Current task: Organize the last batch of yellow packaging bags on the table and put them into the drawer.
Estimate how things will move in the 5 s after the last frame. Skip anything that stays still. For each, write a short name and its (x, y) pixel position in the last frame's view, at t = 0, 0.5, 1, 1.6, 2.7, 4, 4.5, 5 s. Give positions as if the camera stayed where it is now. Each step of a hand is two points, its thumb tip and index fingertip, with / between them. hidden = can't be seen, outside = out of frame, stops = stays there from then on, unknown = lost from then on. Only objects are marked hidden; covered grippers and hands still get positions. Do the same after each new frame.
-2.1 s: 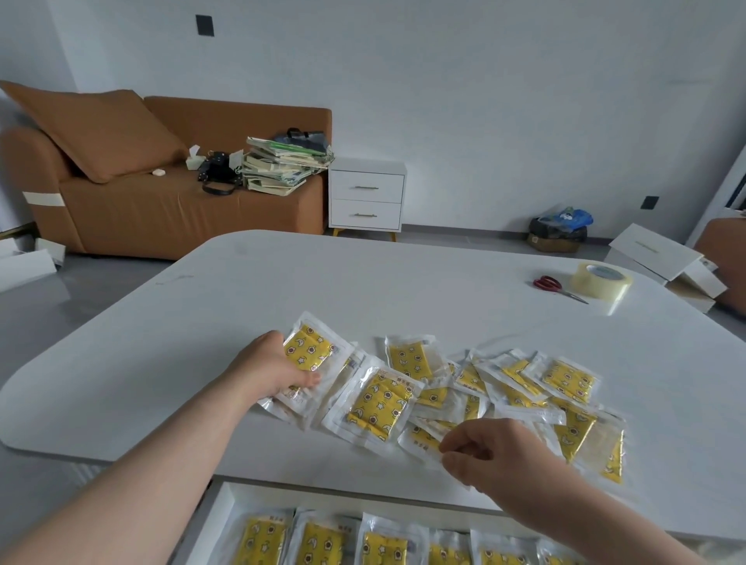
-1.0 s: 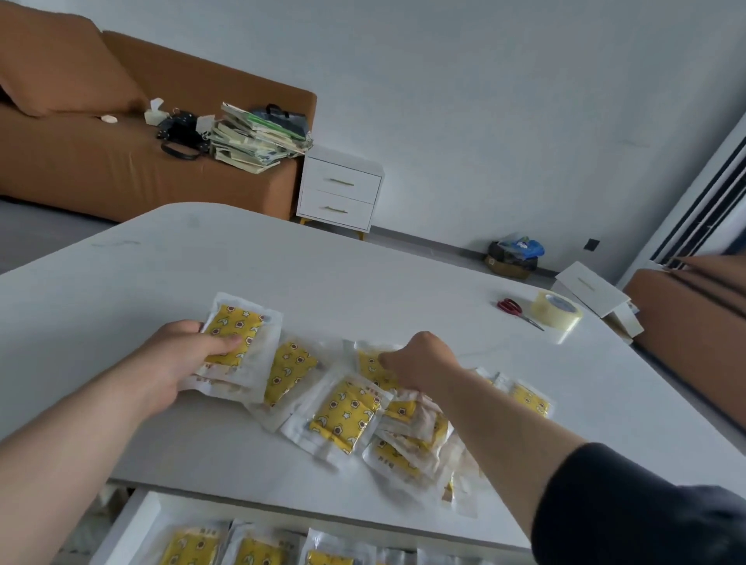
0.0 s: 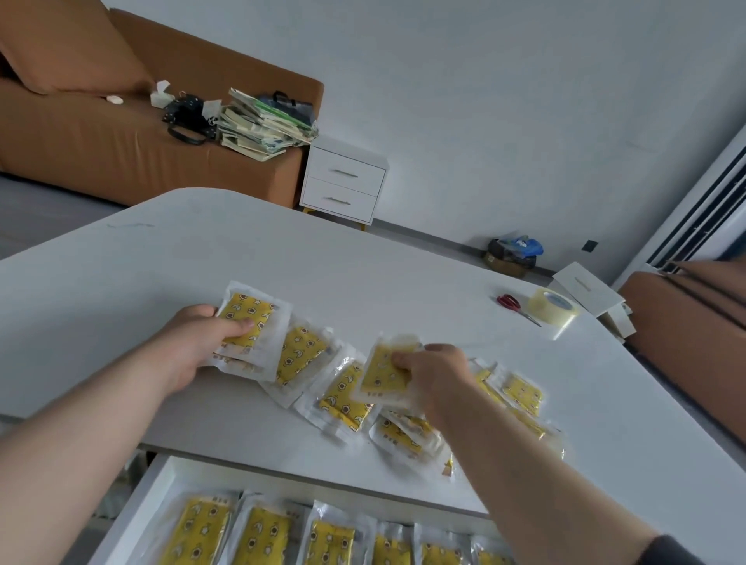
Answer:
bunch of yellow packaging bags: (248, 326) (238, 328) (230, 328) (236, 318) outside outside stops
bunch of yellow packaging bags: (388, 370) (339, 397) (321, 385) (411, 375) outside outside stops
left hand: (255, 326)/(249, 325) (253, 329)/(244, 327) (250, 326)/(243, 325) (245, 316)/(243, 312) outside outside outside outside
right hand: (391, 360)/(414, 356) (351, 380)/(398, 365) (318, 370)/(369, 363) (404, 369)/(410, 363) outside outside outside outside

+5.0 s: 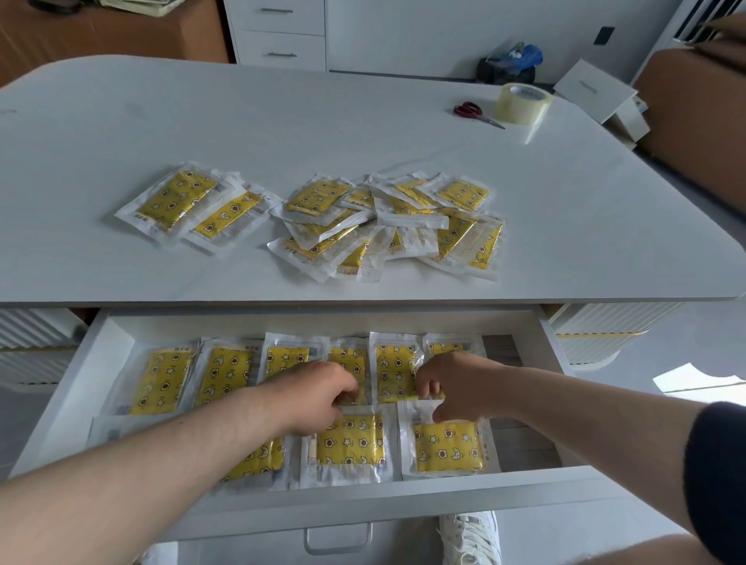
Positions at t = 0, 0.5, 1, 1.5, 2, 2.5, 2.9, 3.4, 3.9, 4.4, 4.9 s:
bunch of yellow packaging bags: (446, 444) (449, 449) (448, 447) (462, 476) (462, 476) hidden hidden hidden hidden hidden hidden
bunch of yellow packaging bags: (177, 198) (177, 198) (177, 198) (177, 198) (177, 198) (179, 195) (185, 199) (181, 193) (168, 188) (83, 174) (64, 170)
bunch of yellow packaging bags: (227, 214) (227, 214) (227, 214) (227, 214) (227, 214) (227, 214) (227, 214) (227, 214) (227, 214) (227, 214) (211, 208)
left hand: (343, 411)/(355, 400) (345, 422)/(361, 400) (347, 408)/(359, 391) (313, 344)/(324, 337) (190, 251)/(200, 248) (168, 182)/(167, 188) (182, 194)/(158, 188) (180, 189)/(153, 174) (168, 182)/(157, 173) (87, 171)/(71, 163) (59, 164)/(48, 160)
right hand: (429, 416)/(418, 395) (428, 433)/(416, 405) (422, 413)/(414, 395) (419, 350)/(412, 356) (368, 282)/(362, 286) (333, 242)/(325, 241) (327, 242)/(318, 241) (328, 244)/(316, 240) (328, 246)/(315, 240) (285, 207)/(278, 217) (217, 210)/(228, 216)

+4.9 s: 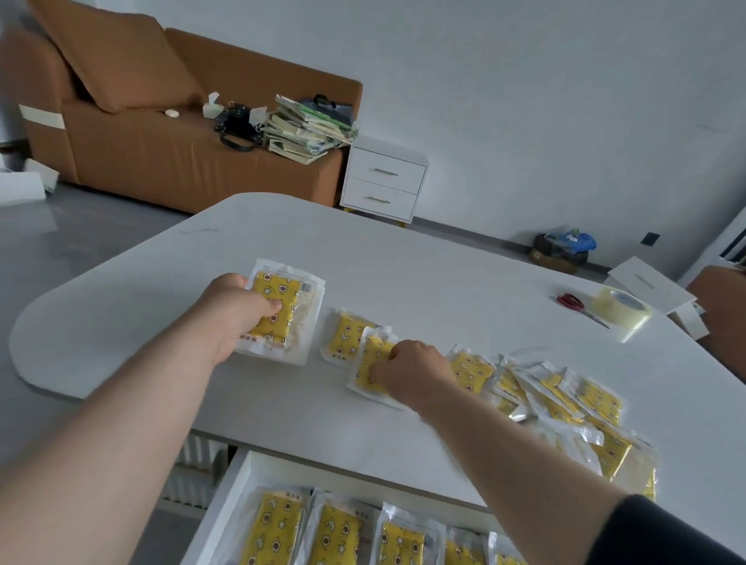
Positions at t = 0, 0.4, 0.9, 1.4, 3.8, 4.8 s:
bunch of yellow packaging bags: (277, 309) (273, 312) (256, 307) (235, 302) (269, 525) (269, 546)
bunch of yellow packaging bags: (377, 363) (366, 343) (335, 325) (326, 323) (340, 550) (333, 559)
left hand: (280, 306)/(268, 298) (275, 306)/(256, 297) (258, 299)/(240, 295) (239, 297)/(224, 295) (248, 531)/(234, 485) outside/(283, 528)
right hand: (389, 372)/(390, 375) (357, 349)/(389, 336) (338, 319)/(359, 324) (317, 319)/(337, 316) (354, 542)/(354, 532) outside/(338, 517)

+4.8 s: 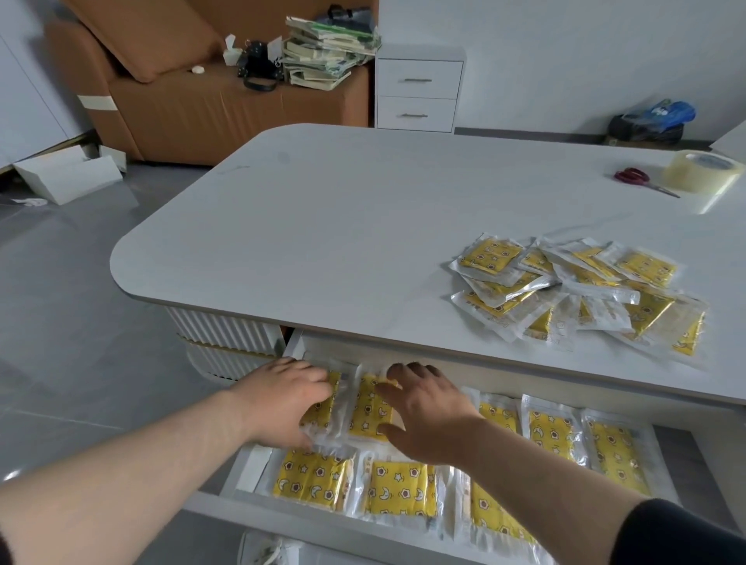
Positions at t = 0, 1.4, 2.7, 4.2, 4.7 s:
bunch of yellow packaging bags: (373, 408) (375, 406) (370, 390) stops
bunch of yellow packaging bags: (491, 255) (491, 255) (491, 255) (496, 261) (481, 269)
left hand: (322, 441)/(334, 392) (327, 418)/(336, 381) (382, 372)/(383, 352) (523, 274)/(482, 259) (505, 284)/(472, 272)
right hand: (376, 418)/(376, 381) (369, 417)/(370, 385) (457, 377)/(443, 362) (641, 275)/(624, 269) (633, 270)/(623, 294)

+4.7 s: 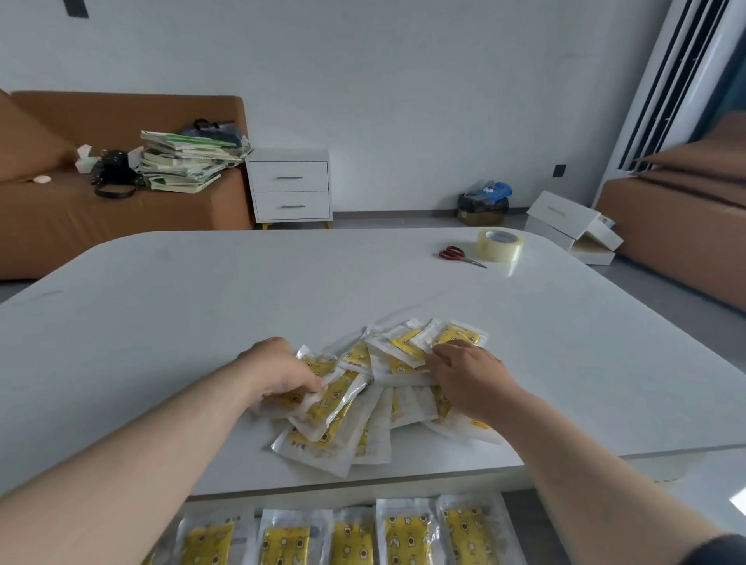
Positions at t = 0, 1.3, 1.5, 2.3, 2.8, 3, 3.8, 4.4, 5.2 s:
bunch of yellow packaging bags: (305, 375) (312, 397) (312, 398) (269, 385) (261, 375) (253, 369) (155, 482) outside outside
bunch of yellow packaging bags: (456, 338) (417, 337) (414, 336) (379, 330) (380, 315) (380, 306) (384, 398) (424, 503) outside
left hand: (326, 388)/(294, 381) (344, 404)/(322, 396) (351, 401)/(322, 390) (294, 388)/(286, 377) (277, 369)/(272, 363) (271, 363)/(264, 357) (180, 469)/(174, 450) outside/(190, 538) outside
right hand: (433, 353)/(433, 375) (428, 334)/(423, 344) (417, 325)/(447, 343) (377, 334)/(395, 311) (374, 320)/(386, 293) (380, 308)/(379, 288) (394, 412)/(369, 393) (432, 533)/(417, 479) outside/(406, 546)

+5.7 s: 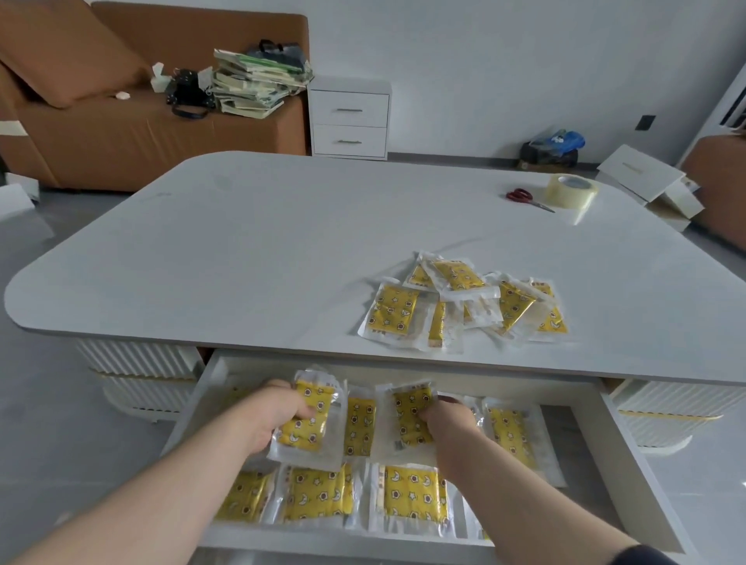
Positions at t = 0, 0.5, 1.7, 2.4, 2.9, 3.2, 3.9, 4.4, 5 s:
bunch of yellow packaging bags: (309, 417) (349, 421) (350, 423) stops
left hand: (316, 423)/(314, 411) (353, 422)/(331, 404) (342, 445)/(350, 392) (361, 457)/(373, 394) (365, 456)/(373, 393) (329, 413)/(325, 386) (364, 463)/(372, 395) (364, 442)/(379, 390) (367, 439)/(376, 397)
right hand: (434, 417)/(419, 411) (442, 419)/(433, 410) (414, 447)/(399, 406) (410, 460)/(402, 408) (406, 459)/(396, 411) (406, 446)/(399, 403) (402, 449)/(400, 403) (404, 445)/(400, 400) (405, 435)/(398, 409)

